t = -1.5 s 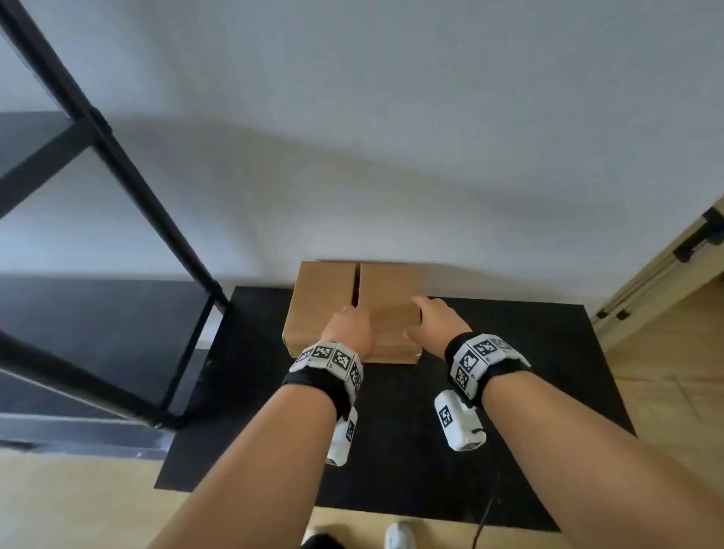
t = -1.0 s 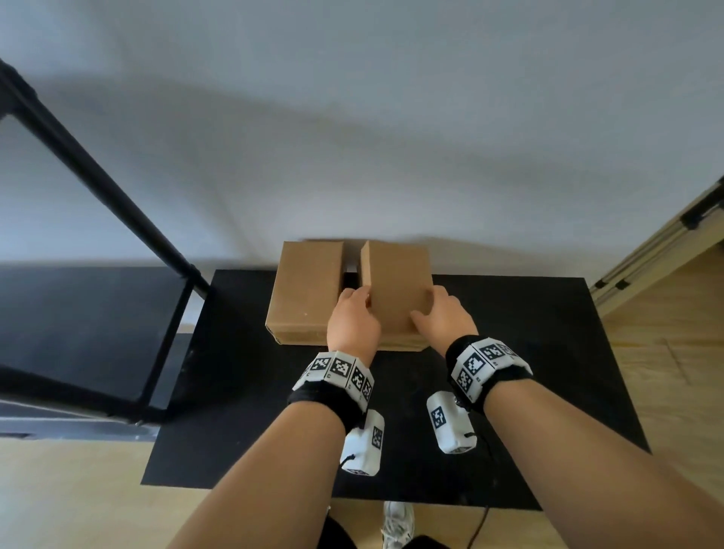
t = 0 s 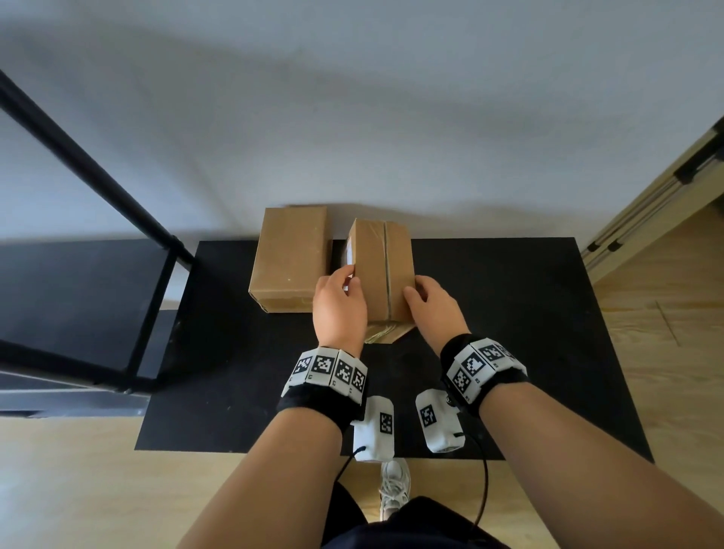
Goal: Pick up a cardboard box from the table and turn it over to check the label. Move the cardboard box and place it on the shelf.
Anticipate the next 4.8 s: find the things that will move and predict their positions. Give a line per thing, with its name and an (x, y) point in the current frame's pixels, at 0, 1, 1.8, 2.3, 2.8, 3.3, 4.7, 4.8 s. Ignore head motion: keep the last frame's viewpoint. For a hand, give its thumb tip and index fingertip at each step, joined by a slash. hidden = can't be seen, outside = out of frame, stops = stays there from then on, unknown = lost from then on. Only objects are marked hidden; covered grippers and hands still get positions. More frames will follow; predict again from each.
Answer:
brown cardboard box with shipping label: (381, 275) (397, 293) (388, 294) (384, 298) (389, 229) (401, 97) (415, 30) (415, 35)
left hand: (349, 273)/(346, 259) (374, 299)/(356, 271) (366, 295)/(343, 299) (367, 304)/(349, 306) (354, 242)/(344, 233) (339, 138)/(325, 114) (325, 26)/(321, 42) (328, 21)/(324, 38)
right hand: (407, 286)/(410, 277) (417, 296)/(430, 266) (431, 292)/(444, 261) (408, 303)/(410, 303) (423, 238)/(420, 236) (455, 121)/(453, 109) (506, 24)/(504, 57) (504, 28)/(502, 65)

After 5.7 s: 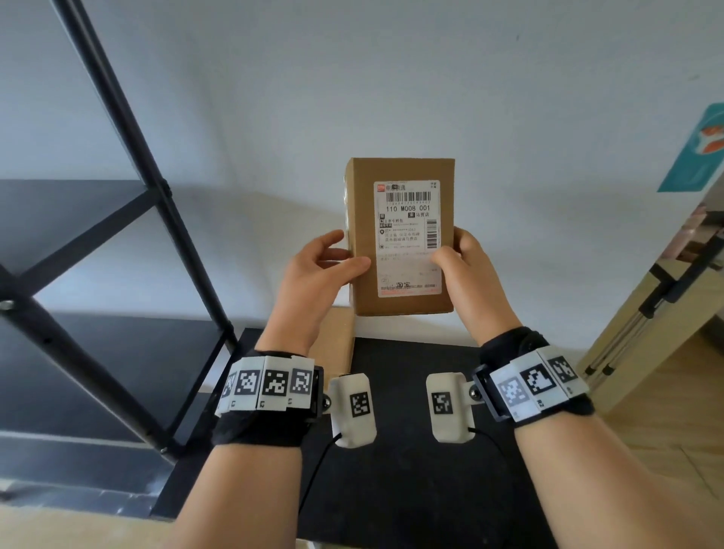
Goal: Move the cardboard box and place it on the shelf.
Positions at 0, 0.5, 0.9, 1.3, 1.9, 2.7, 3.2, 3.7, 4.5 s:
brown cardboard box with shipping label: (402, 235) (213, 336) outside outside outside outside outside outside outside
left hand: (364, 256)/(343, 230) (176, 361)/(169, 334) outside outside outside outside outside outside outside
right hand: (435, 248)/(429, 230) (242, 328)/(253, 302) outside outside outside outside outside outside outside

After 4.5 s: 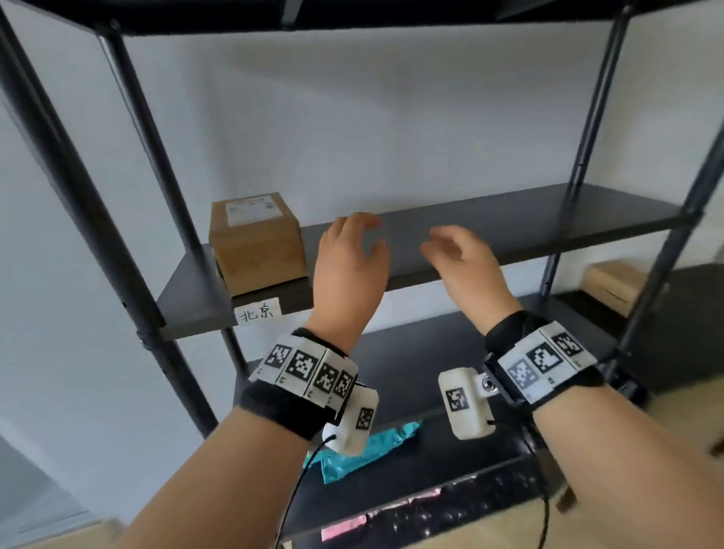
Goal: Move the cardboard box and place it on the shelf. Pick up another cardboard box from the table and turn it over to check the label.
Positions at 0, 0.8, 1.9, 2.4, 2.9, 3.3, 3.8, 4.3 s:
brown cardboard box with shipping label: (617, 286) (617, 286) (617, 286) (617, 286) (629, 294) (639, 299) (651, 304) (641, 311)
left hand: (377, 241)/(380, 219) outside (689, 275)/(675, 265) (655, 293)/(640, 295) (658, 292)/(648, 300) (663, 289)/(659, 287) (677, 292)/(649, 292) (662, 288)/(656, 292)
right hand: (425, 242)/(428, 228) outside outside (684, 282)/(673, 276) (678, 288)/(671, 288) (685, 293)/(681, 303) (691, 280)/(679, 282) (688, 298)/(672, 298)

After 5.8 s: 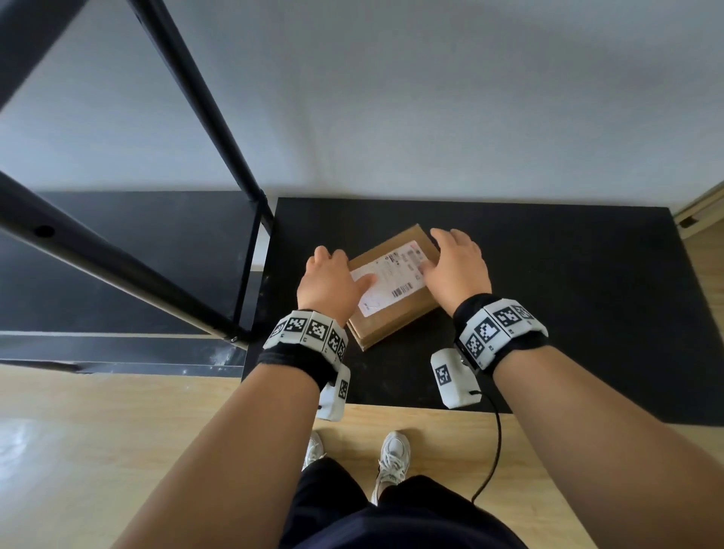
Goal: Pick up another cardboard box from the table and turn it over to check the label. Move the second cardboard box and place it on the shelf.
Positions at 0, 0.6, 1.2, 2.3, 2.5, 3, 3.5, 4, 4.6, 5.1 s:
brown cardboard box with shipping label: (390, 285) (381, 282) (404, 178) (432, 22) (426, 24) (431, 40) (424, 53) (330, 214) outside outside
left hand: (372, 274)/(345, 259) (368, 281)/(349, 291) (362, 179)/(365, 186) (354, 67)/(343, 26) (345, 42)/(341, 30) (360, 32)/(338, 46) (354, 64)/(327, 55) (254, 274)/(244, 229) outside outside
right hand: (427, 260)/(436, 228) (404, 278)/(406, 282) (445, 176)/(430, 180) (500, 39)/outside (501, 23)/outside (506, 49)/(479, 42) (503, 48)/(479, 37) (375, 200)/(346, 224) outside outside

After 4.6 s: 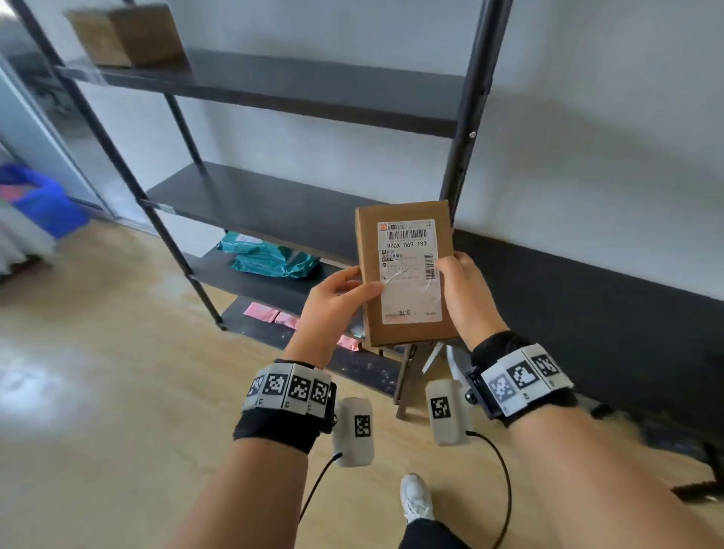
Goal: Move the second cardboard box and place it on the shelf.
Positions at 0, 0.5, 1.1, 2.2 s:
brown cardboard box with shipping label: (406, 273) (221, 245) (134, 212) (171, 165)
left hand: (380, 281)/(373, 269) (195, 254)/(199, 250) (103, 213)/(112, 227) (147, 169)/(159, 165)
right hand: (441, 257)/(428, 264) (245, 224)/(239, 237) (147, 192)/(164, 203) (172, 165)/(190, 172)

